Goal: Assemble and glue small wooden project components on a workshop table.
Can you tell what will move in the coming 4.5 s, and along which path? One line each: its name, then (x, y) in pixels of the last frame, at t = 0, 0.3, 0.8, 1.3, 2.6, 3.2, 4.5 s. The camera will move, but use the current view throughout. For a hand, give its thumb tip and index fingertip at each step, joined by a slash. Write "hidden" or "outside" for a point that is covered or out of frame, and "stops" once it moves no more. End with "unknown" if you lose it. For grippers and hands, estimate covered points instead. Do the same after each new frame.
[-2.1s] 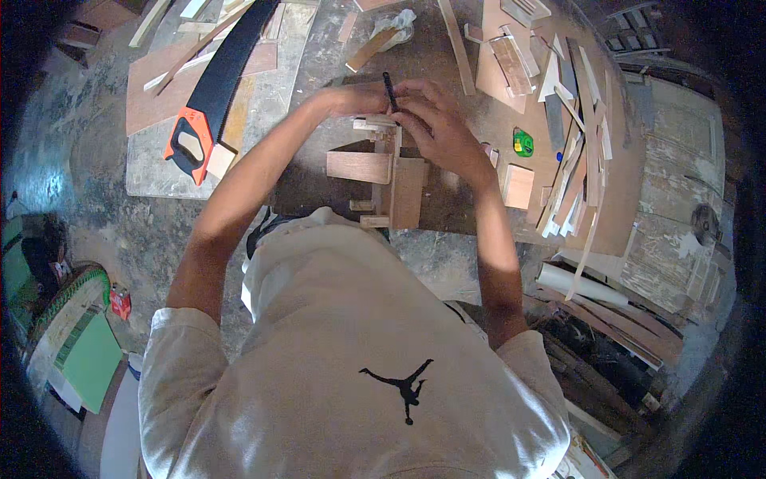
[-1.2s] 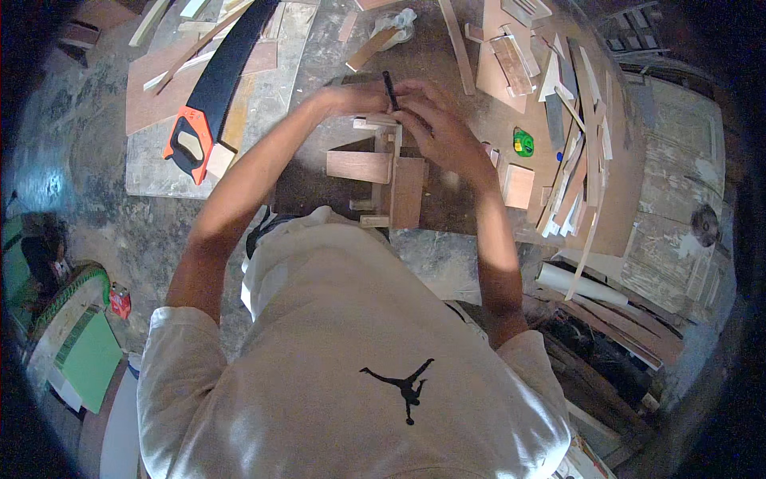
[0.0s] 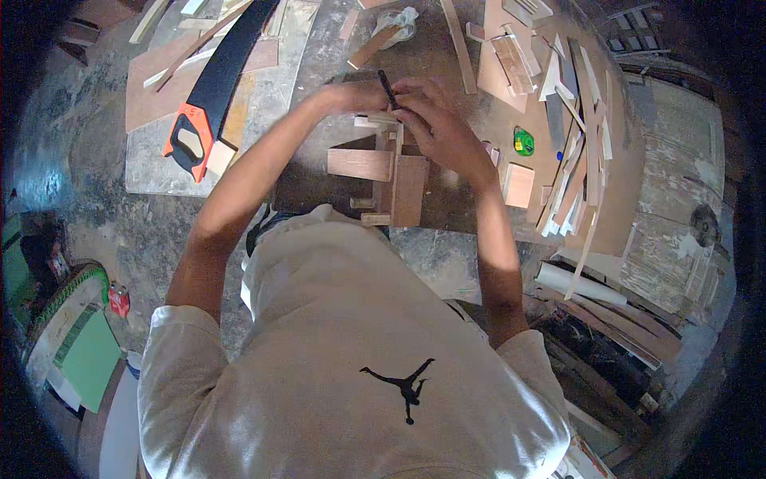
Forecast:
black pen: (388, 90) (384, 89) (383, 88) (527, 109) (455, 253) (482, 279) (499, 279)
small plywood rectangle: hidden hidden hidden (431, 94) (312, 187) (318, 200) (342, 201)
left hand: (398, 110)/(404, 108) (407, 111)/(406, 103) (409, 114)/(422, 93) (413, 86)/(424, 87) (292, 205)/(270, 176) (300, 211)/(283, 181) (325, 208)/(313, 179)
right hand: (401, 115)/(397, 104) (400, 113)/(397, 100) (400, 112)/(397, 99) (506, 108)/(505, 99) (381, 230)/(389, 206) (372, 252)/(375, 236) (398, 247)/(413, 231)

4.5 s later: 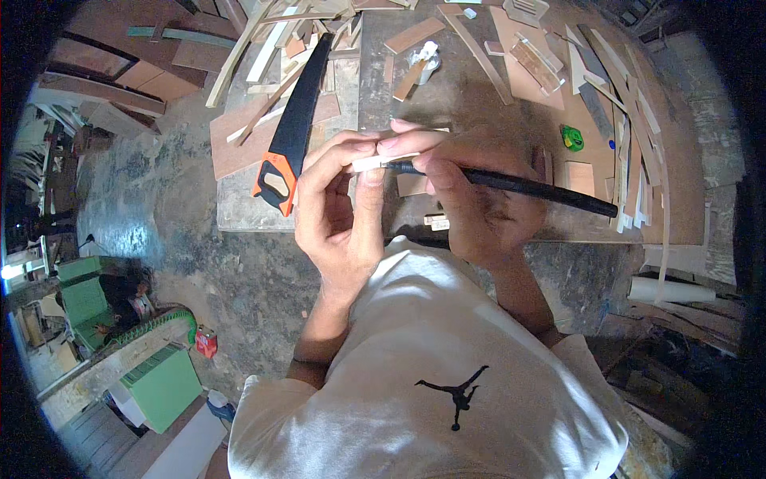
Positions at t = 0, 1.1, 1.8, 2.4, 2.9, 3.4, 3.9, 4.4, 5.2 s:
black pen: (505, 183) (504, 181) (503, 177) (506, 174) (504, 174) (536, 118) (514, 132) (496, 136) hidden
small plywood rectangle: (378, 162) (377, 163) (377, 160) (381, 155) (381, 156) (358, 122) (366, 149) (378, 144) (378, 144)
left hand: (370, 172)/(353, 144) (373, 170)/(355, 142) (378, 168)/(360, 144) (378, 160)/(362, 135) (384, 164)/(366, 140) (345, 135)/(347, 128) (388, 159)/(389, 149) (426, 171)/(432, 160) (426, 175)/(431, 167)
right hand: (414, 171)/(416, 152) (414, 169)/(417, 147) (422, 161)/(417, 145) (419, 160)/(422, 140) (420, 161)/(420, 141) (511, 105)/(515, 93) (526, 158)/(514, 127) (499, 145)/(496, 130) (442, 74)/(434, 50)

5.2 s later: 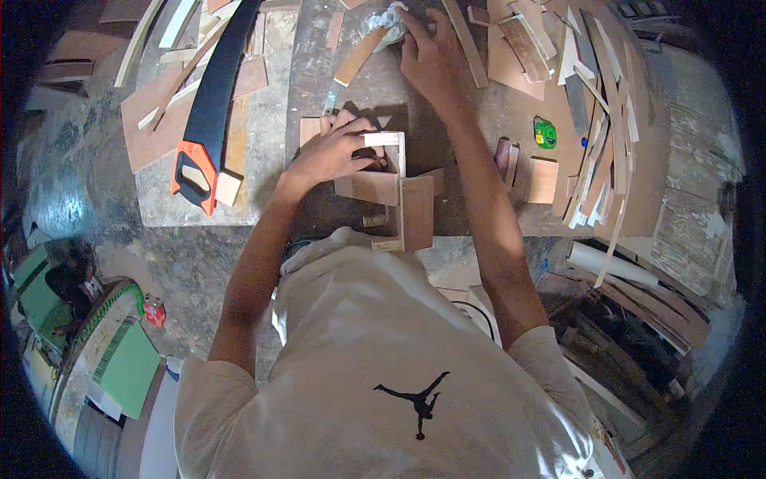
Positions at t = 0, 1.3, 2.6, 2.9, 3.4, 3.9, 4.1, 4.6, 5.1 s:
small notched wooden piece: (373, 154) (373, 157) (363, 159) (332, 148) (309, 147) (310, 172) (322, 203) (318, 248) (320, 257)
left hand: (370, 165)/(376, 156) (367, 163)/(379, 156) (347, 161)/(353, 154) (314, 156)/(317, 141) (297, 163)/(297, 149) (302, 177)/(298, 153) (310, 193)/(303, 168) (308, 221)/(300, 195) (312, 226)/(303, 200)
right hand: (408, 43)/(403, 12) (407, 41)/(403, 13) (403, 42)/(402, 14) (407, 40)/(406, 15) (410, 39)/(409, 17) (428, 104)/(408, 66) (418, 188)/(380, 159) (404, 219)/(347, 223) (408, 227)/(320, 230)

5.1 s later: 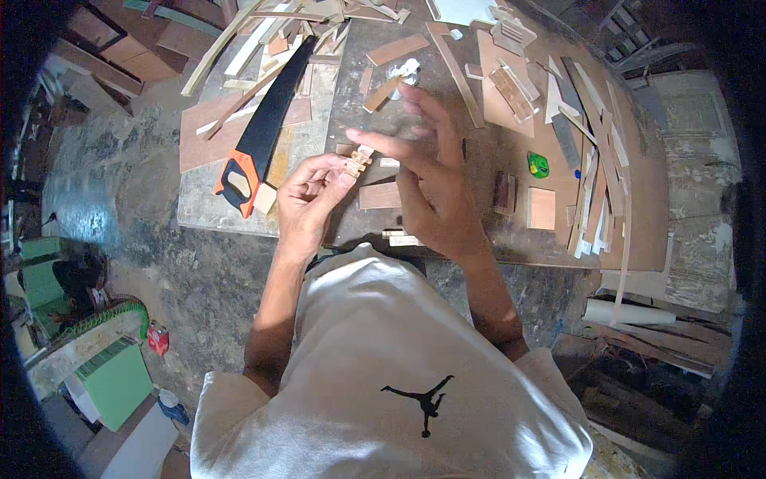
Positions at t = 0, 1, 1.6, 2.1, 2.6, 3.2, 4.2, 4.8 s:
small notched wooden piece: (358, 160) (361, 157) (384, 164) (398, 168) stops
left hand: (347, 181)/(344, 160) (347, 177)/(343, 157) (373, 173)/(375, 164) (388, 174)/(389, 168) (388, 172)/(389, 164) stops
right hand: (418, 163)/(362, 137) (422, 174)/(373, 139) (433, 162)/(441, 137) (424, 167)/(428, 148) (421, 168)/(425, 149) stops

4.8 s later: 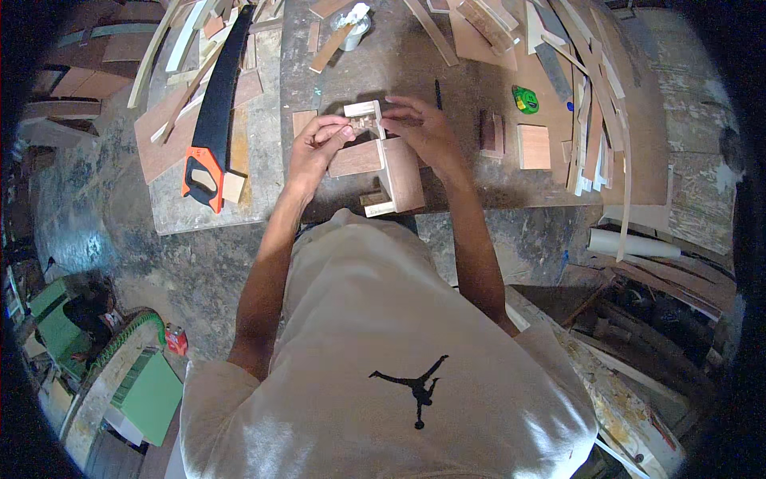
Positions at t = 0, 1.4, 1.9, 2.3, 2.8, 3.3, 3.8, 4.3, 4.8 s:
left hand: (347, 133)/(347, 121) (344, 129)/(346, 126) (344, 129)/(346, 126) (345, 130)/(348, 125) (343, 129)/(349, 121) (352, 134)/(328, 113) (382, 132)/(350, 91) (383, 132)/(357, 88) (385, 134)/(361, 90)
right hand: (382, 124)/(386, 101) (382, 123)/(384, 101) (380, 125)/(382, 99) (382, 126)/(385, 98) (386, 123)/(389, 98) (385, 121)/(388, 99) (395, 109)/(390, 99) (409, 105)/(403, 95) (434, 169)/(424, 140)

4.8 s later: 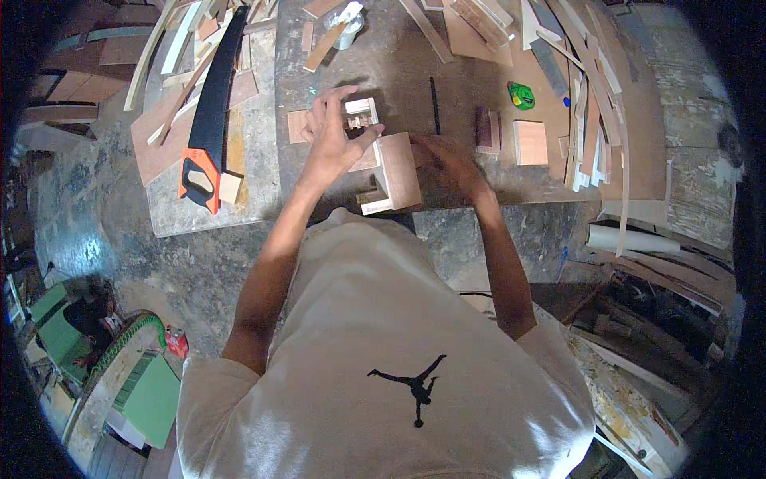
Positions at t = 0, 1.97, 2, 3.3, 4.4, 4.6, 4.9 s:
larger rectangular plywood panel: (400, 171) (400, 171) (400, 171) (400, 171) (400, 171) (409, 176) (416, 185)
left hand: (380, 132)/(354, 89) (359, 126)/(336, 94) (353, 124)/(331, 94) (208, 159)/(246, 131) (257, 168)/(270, 152) (273, 158)/(284, 146) (277, 158)/(287, 146)
right hand: (430, 166)/(419, 138) (423, 165)/(416, 128) (426, 163)/(420, 128) (299, 220)/(267, 199) (422, 184)/(435, 168) (406, 171)/(432, 164) (405, 176)/(430, 161)

